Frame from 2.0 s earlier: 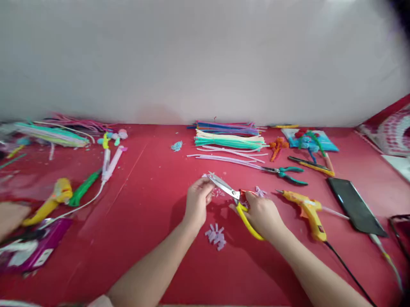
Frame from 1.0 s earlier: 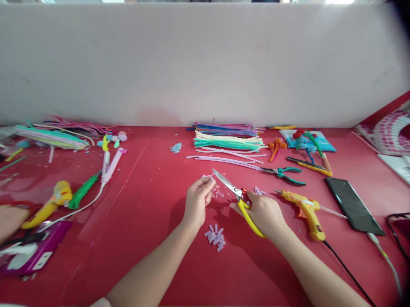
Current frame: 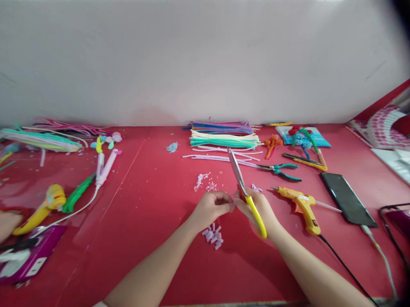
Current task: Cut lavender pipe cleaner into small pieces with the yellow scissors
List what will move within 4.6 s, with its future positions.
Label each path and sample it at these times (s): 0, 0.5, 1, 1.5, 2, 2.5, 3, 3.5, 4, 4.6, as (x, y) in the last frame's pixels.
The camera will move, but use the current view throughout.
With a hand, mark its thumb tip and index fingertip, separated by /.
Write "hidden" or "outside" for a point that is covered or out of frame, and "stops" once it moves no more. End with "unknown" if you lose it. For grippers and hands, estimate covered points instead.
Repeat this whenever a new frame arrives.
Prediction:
yellow-handled scissors: (247, 194) (235, 200) (235, 200) (235, 200) (240, 194) (253, 189) (253, 188) (246, 192) (233, 200) (233, 201)
small lavender pipe cleaner piece: (233, 202) (207, 180) (206, 180) (206, 179) (216, 181) (234, 202) (237, 200) (231, 198) (206, 179) (206, 179)
left hand: (234, 206)/(235, 207) (210, 184)/(210, 184) (210, 185)/(210, 184) (210, 184)/(211, 183) (215, 184)/(216, 185) (233, 199)/(236, 205) (229, 197)/(228, 210) (231, 198)/(230, 199) (211, 185)/(211, 185) (210, 184)/(211, 184)
right hand: (238, 201)/(241, 205) (231, 206)/(243, 203) (233, 204)/(244, 204) (234, 204)/(245, 206) (236, 199)/(245, 199) (240, 197)/(241, 205) (242, 197)/(244, 202) (238, 200)/(244, 202) (229, 205)/(241, 203) (232, 205)/(243, 205)

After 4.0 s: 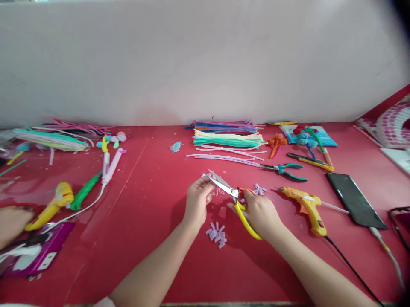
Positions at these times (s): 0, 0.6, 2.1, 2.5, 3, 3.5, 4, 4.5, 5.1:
yellow-handled scissors: (237, 200) (237, 200) (262, 182) (261, 179) (254, 185) (241, 198) (245, 196) (243, 203) (242, 205)
small lavender pipe cleaner piece: hidden hidden hidden hidden (218, 225) (231, 204) (235, 203) (217, 180) (215, 181)
left hand: (214, 184)/(215, 184) (214, 184)/(215, 183) (217, 185)/(215, 193) (216, 194)/(220, 189) (215, 223)/(220, 227) (229, 207)/(228, 206) (234, 205)/(234, 205) (217, 185)/(217, 185) (216, 185)/(216, 186)
right hand: (233, 204)/(244, 203) (235, 204)/(246, 204) (261, 190)/(263, 194) (258, 187)/(260, 190) (254, 190)/(259, 194) (239, 207)/(242, 211) (241, 206)/(241, 209) (236, 213)/(249, 217) (237, 215)/(250, 220)

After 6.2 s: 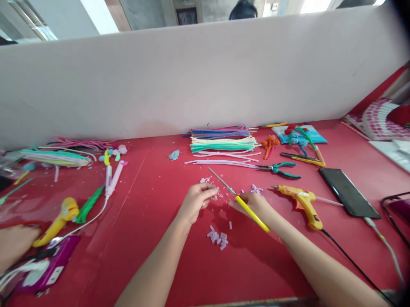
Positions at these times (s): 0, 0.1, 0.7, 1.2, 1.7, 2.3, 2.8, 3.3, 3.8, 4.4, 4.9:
yellow-handled scissors: (237, 198) (240, 192) (246, 189) (242, 192) (241, 193) (234, 201) (233, 201) (233, 201) (234, 200) (246, 191) (245, 191)
small lavender pipe cleaner piece: (217, 188) (225, 195) (233, 197) (233, 200) (230, 196) (208, 182) (207, 181) (206, 181) (207, 182) (226, 191) (233, 198)
left hand: (217, 190)/(217, 192) (223, 195)/(223, 198) (231, 198)/(233, 204) (231, 201)/(232, 201) (229, 198)/(229, 199) (211, 186)/(212, 186) (211, 186)/(212, 187) (211, 186)/(212, 185) (210, 185)/(212, 185) (225, 193)/(228, 195) (231, 201)/(232, 202)
right hand: (232, 206)/(242, 210) (234, 202)/(238, 206) (240, 197)/(241, 200) (239, 202)/(241, 204) (236, 200)/(242, 203) (231, 205)/(243, 204) (231, 205)/(242, 202) (233, 205)/(242, 203) (236, 203)/(244, 202) (237, 196)/(238, 199) (238, 200)/(238, 202)

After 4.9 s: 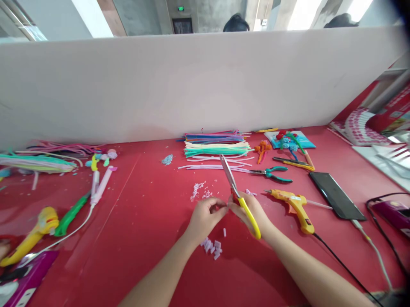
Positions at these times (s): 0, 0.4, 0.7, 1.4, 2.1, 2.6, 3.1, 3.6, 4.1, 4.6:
yellow-handled scissors: (240, 198) (234, 203) (229, 208) (229, 208) (231, 206) (237, 202) (243, 198) (235, 204) (229, 210) (230, 210)
small lavender pipe cleaner piece: (227, 206) (213, 193) (201, 188) (200, 187) (202, 188) (220, 197) (230, 208) (212, 192) (202, 189) (202, 187)
left hand: (226, 209)/(227, 209) (215, 197)/(215, 198) (206, 194)/(206, 193) (205, 194)/(206, 193) (205, 192)/(205, 194) (219, 198)/(221, 200) (230, 209)/(231, 213) (213, 196)/(213, 195) (205, 194)/(205, 193) (205, 193)/(205, 192)
right hand: (233, 207)/(233, 209) (230, 209)/(239, 207) (225, 214)/(238, 212) (228, 212)/(238, 210) (231, 210)/(240, 209) (231, 206)/(235, 209) (236, 209)/(236, 212) (231, 211)/(239, 207) (227, 213)/(237, 212) (228, 214)/(238, 214)

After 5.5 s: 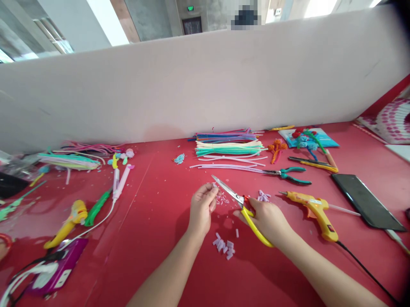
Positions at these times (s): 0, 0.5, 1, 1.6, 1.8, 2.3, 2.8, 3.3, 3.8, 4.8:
yellow-handled scissors: (244, 207) (257, 199) (254, 196) (248, 198) (251, 200) (243, 209) (242, 209) (241, 209) (246, 204) (248, 203)
small lavender pipe cleaner piece: (215, 186) (237, 200) (239, 204) (239, 206) (237, 204) (214, 187) (213, 186) (212, 186) (219, 190) (224, 192)
left hand: (216, 190)/(216, 189) (237, 203)/(238, 206) (237, 208)/(240, 209) (237, 211)/(240, 212) (237, 209)/(239, 210) (218, 193)/(219, 191) (216, 192)/(217, 192) (215, 191)/(217, 193) (221, 195)/(220, 197) (225, 194)/(226, 195)
right hand: (241, 213)/(253, 213) (247, 206)/(244, 206) (247, 206)/(244, 207) (245, 206)/(246, 209) (244, 204)/(248, 209) (239, 214)/(249, 209) (240, 213)/(250, 214) (240, 213)/(251, 215) (242, 208)/(251, 212) (241, 210)/(251, 208)

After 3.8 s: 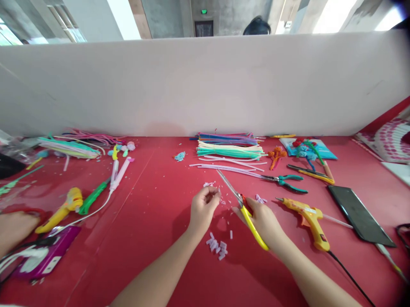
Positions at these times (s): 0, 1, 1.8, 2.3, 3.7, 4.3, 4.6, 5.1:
yellow-handled scissors: (243, 206) (245, 206) (236, 210) (236, 211) (257, 193) (253, 196) (252, 199) (247, 204)
small lavender pipe cleaner piece: (218, 190) (223, 192) (212, 186) (211, 185) hidden hidden hidden hidden
small lavender pipe cleaner piece: (231, 235) (231, 235) (231, 235) (231, 235) (231, 235) (235, 233) (237, 211) (236, 210)
left hand: (219, 195)/(218, 196) (224, 195)/(224, 195) (214, 191)/(215, 193) (214, 191)/(215, 192) (221, 198)/(221, 196) (233, 232)/(235, 235) (236, 213)/(237, 213) (235, 212)/(236, 211)
right hand: (238, 210)/(247, 214) (237, 211)/(247, 211) (232, 215)/(243, 216) (233, 215)/(244, 218) (259, 197)/(262, 201) (255, 201)/(258, 203) (246, 206)/(251, 211) (244, 212)/(245, 215)

